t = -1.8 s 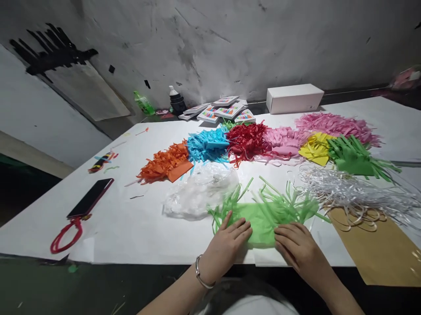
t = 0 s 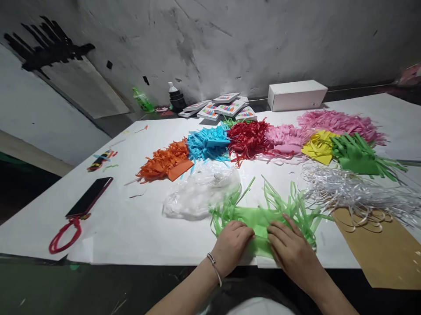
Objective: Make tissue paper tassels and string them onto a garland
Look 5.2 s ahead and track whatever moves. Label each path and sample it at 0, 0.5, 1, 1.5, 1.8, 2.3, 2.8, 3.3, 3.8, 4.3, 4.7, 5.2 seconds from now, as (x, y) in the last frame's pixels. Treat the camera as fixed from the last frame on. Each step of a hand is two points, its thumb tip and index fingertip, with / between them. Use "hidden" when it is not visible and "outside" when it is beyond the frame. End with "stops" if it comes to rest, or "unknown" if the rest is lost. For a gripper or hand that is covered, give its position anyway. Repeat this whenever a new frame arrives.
light green fringed tissue paper: (261, 225) (258, 223) (255, 219) (255, 222) (255, 224) (253, 223) (255, 223) (256, 230) (254, 229) (253, 228) (257, 232) (257, 228)
left hand: (253, 235)/(255, 237) (246, 223)/(249, 227) (246, 210)/(245, 213) (249, 227)/(251, 232) (243, 227)/(242, 231) (246, 226)/(244, 219) (249, 228)/(250, 225) (248, 235)/(247, 237) (243, 225)/(243, 229) (250, 229)/(246, 236) (247, 227)/(245, 232) (254, 231)/(248, 237)
right hand: (272, 241)/(266, 239) (271, 222)/(268, 229) (263, 224)/(260, 225) (266, 229)/(260, 234) (272, 225)/(270, 232) (260, 227)/(258, 234) (265, 225)/(261, 231) (270, 235)/(265, 239) (266, 229)/(263, 234) (259, 232)/(256, 240) (274, 233)/(269, 239) (265, 234)/(257, 238)

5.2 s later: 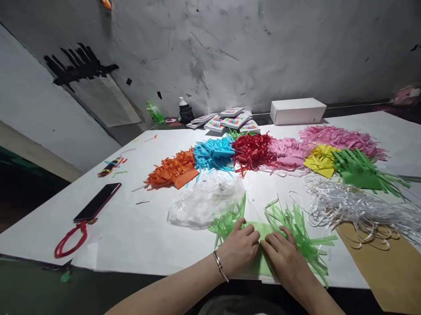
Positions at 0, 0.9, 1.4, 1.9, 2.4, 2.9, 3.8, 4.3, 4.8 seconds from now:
light green fringed tissue paper: (262, 239) (259, 233) (262, 230) (265, 227) (269, 224) (258, 222) (257, 219) (259, 220) (260, 224)
light green fringed tissue paper: (262, 265) hidden hidden (268, 233) hidden hidden hidden hidden hidden
clear plastic bag of ties: (207, 201) (207, 201) (207, 201) (207, 201) (207, 201) (207, 201) (212, 207) (212, 216) (212, 212)
left hand: (258, 242)/(253, 249) (266, 231)/(260, 232) (278, 265)/(281, 249) (261, 249)/(266, 240) (259, 228)/(255, 230) (248, 225)/(249, 231) (206, 220)/(212, 215) (204, 219)/(207, 223) (219, 216)/(222, 218)
right hand: (270, 245)/(262, 250) (268, 232)/(262, 227) (273, 222)/(269, 218) unknown

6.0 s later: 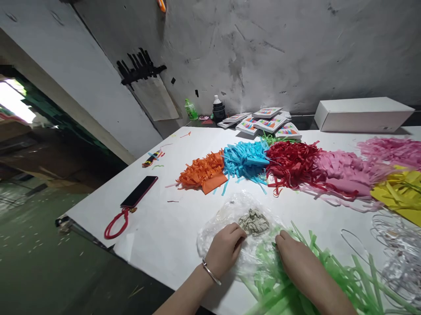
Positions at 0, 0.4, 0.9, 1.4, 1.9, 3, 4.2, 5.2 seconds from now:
light green fringed tissue paper: (306, 278) (303, 279) (306, 282) (303, 278) (301, 279) (302, 274) (298, 273) (298, 273)
small metallic twist tie: hidden hidden (251, 250) (251, 251) (250, 257) (251, 262) (246, 259) (249, 261)
left hand: (240, 239)/(247, 241) (249, 251)/(252, 254) (252, 250)/(254, 254) (249, 252)/(253, 260) (250, 257)/(251, 263) (249, 261)/(250, 271) (246, 256)/(247, 269) (250, 261)/(249, 269)
right hand: (287, 248)/(280, 254) (288, 248)/(279, 253) (270, 247)/(266, 254) (263, 253)/(264, 265) (267, 259)/(265, 272) (257, 264)/(262, 277) (257, 265)/(252, 259) (256, 263)/(253, 271)

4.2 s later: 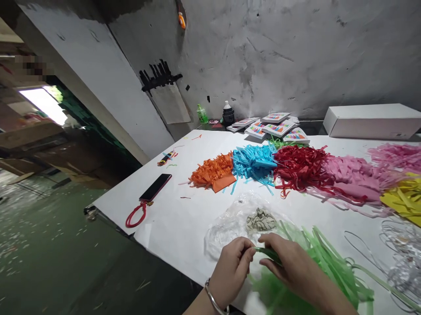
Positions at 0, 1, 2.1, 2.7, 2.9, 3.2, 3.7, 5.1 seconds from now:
light green fringed tissue paper: (304, 267) (304, 267) (297, 270) (299, 269) (303, 283) (224, 244) (188, 228) (188, 228)
light green fringed tissue paper: hidden hidden hidden hidden hidden (304, 288) (301, 273) (321, 309)
left hand: (255, 247)/(255, 259) (259, 250)/(257, 260) (241, 250)/(249, 250) (287, 301)/(297, 293) outside (222, 249)/(225, 235) (289, 304)/(288, 278) (302, 281)/(296, 261)
right hand: (265, 256)/(260, 251) (264, 254)/(261, 261) (266, 256)/(262, 260) (341, 302)/(325, 294) outside outside/(339, 298) (319, 296)/(308, 299) outside

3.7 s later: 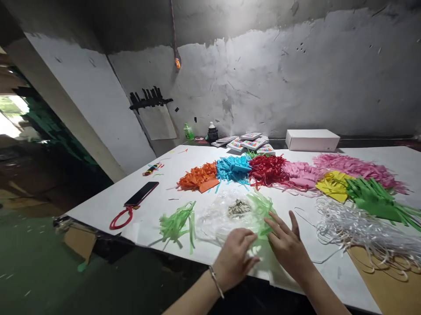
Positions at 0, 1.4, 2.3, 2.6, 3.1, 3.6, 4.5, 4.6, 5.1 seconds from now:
light green fringed tissue paper: (262, 227) (277, 252) (268, 249) (273, 246) (270, 253) (275, 252) (273, 249) (274, 248) (275, 246)
clear plastic bag of ties: (225, 219) (225, 219) (232, 212) stops
left hand: (255, 250)/(254, 233) (265, 238)/(263, 229) (248, 234)/(248, 227) (277, 277)/(274, 255) (252, 233)/(251, 225) (268, 261)/(272, 265) (258, 241)/(263, 241) (258, 241)/(264, 241) (268, 253)/(269, 237)
right hand: (271, 236)/(266, 242) (289, 271)/(277, 260) (280, 276)/(278, 253) (281, 278)/(278, 258) (291, 273)/(279, 258) (294, 273)/(284, 266) (288, 242)/(288, 251) (291, 240)/(289, 241) (285, 251)/(280, 256)

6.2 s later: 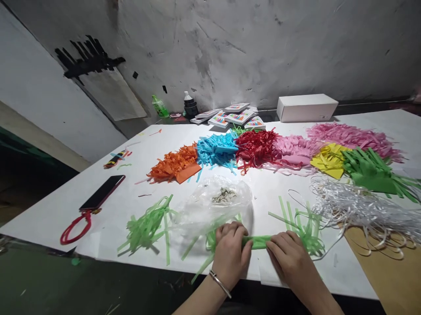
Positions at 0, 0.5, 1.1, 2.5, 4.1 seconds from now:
light green fringed tissue paper: (260, 242) (259, 250) (259, 249) (266, 250) (230, 242)
left hand: (248, 242)/(250, 239) (250, 250)/(250, 256) (248, 245)/(251, 249) (253, 247)/(254, 253) (225, 242)/(226, 236)
right hand: (273, 245)/(267, 252) (276, 248)/(270, 256) (275, 251)/(267, 249) (282, 245)/(277, 247) (236, 232)/(227, 222)

